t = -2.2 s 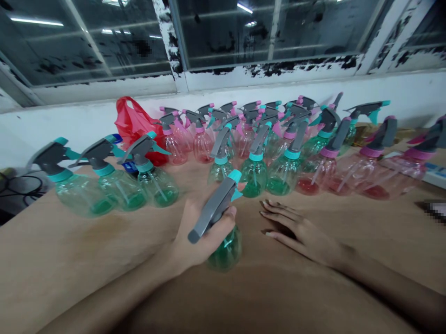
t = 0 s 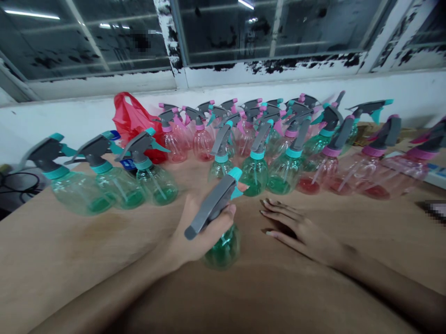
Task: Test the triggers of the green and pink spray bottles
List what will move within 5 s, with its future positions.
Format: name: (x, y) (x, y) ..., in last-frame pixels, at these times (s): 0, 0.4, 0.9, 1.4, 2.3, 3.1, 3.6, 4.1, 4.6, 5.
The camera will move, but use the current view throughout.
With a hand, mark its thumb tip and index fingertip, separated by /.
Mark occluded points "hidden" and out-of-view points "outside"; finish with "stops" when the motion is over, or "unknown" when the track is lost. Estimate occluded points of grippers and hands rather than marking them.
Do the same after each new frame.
left hand: (232, 207)/(244, 192) (234, 210)/(246, 193) (234, 210)/(245, 191) (234, 207)/(245, 190) (228, 215)/(241, 210) (232, 207)/(244, 192) (233, 208)/(244, 191) (233, 207)/(244, 188) (231, 210)/(244, 200) (234, 208)/(245, 196)

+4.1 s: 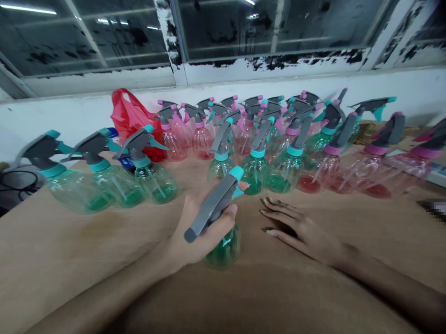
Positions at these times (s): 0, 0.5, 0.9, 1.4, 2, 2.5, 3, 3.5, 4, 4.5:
green spray bottle with grey trigger head: (221, 225) (220, 227) (220, 227) (221, 227) (221, 226) (219, 228) (221, 226) (221, 226) (218, 224) (188, 193)
left hand: (233, 206)/(244, 187) (231, 209)/(244, 199) (234, 207)/(245, 195) (234, 205)/(244, 188) (234, 207)/(245, 188) (233, 208)/(240, 207) (237, 203)/(245, 185) (238, 203)/(244, 183) (238, 204)/(237, 190) (165, 242)/(173, 220)

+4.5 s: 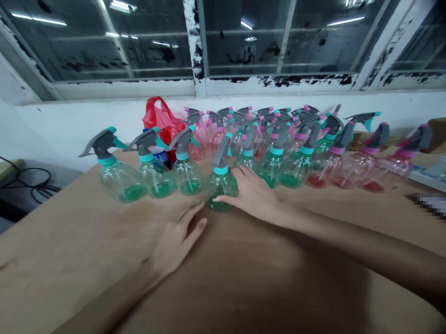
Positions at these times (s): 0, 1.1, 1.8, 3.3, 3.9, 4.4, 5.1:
green spray bottle with grey trigger head: (222, 180) (216, 163) stops
green spray bottle with grey trigger head: (247, 159) (247, 159) (245, 164) (271, 194) stops
left hand: (204, 220)/(206, 204) (217, 229)/(214, 207) (220, 218)/(220, 207) (275, 182)/(287, 170) (282, 183)/(291, 168) (280, 182)/(288, 171) (277, 185)/(288, 174)
right hand: (217, 199)/(227, 174) (252, 173)/(258, 164) (235, 166)/(250, 160) (288, 216)/(277, 201) (289, 224)/(277, 200) stops

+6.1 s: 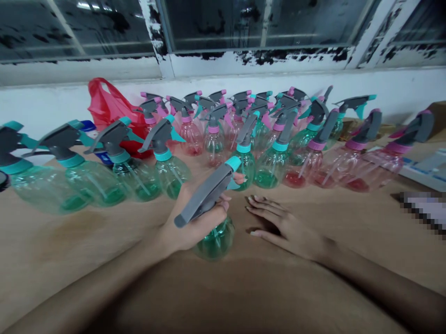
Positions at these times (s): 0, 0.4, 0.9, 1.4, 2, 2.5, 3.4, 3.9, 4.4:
left hand: (227, 206)/(247, 185) (226, 206)/(246, 187) (226, 204)/(245, 193) (223, 205)/(236, 201) (228, 201)/(243, 188) (228, 201)/(239, 197) (225, 201)/(234, 207) (224, 203)/(233, 200) (226, 199)/(232, 201)

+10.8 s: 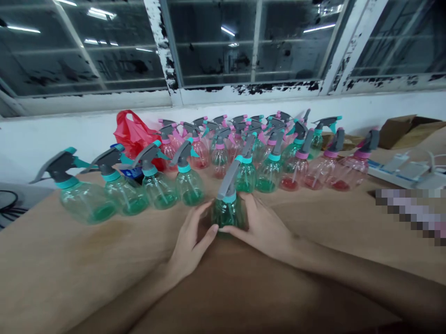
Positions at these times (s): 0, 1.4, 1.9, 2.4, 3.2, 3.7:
green spray bottle with grey trigger head: (227, 201) (217, 171) stops
green spray bottle with grey trigger head: (245, 168) (245, 168) (244, 168) (249, 184) (256, 229) (247, 213)
left hand: (216, 222)/(214, 202) (208, 232)/(213, 217) (208, 228)/(211, 216) (221, 222)/(220, 212) (265, 210)/(275, 188) (252, 200)/(264, 180)
right hand: (226, 227)/(234, 200) (245, 179)/(249, 170) (239, 170)/(251, 162) (245, 188)/(256, 180) (243, 266)/(253, 219) (269, 238)/(258, 209)

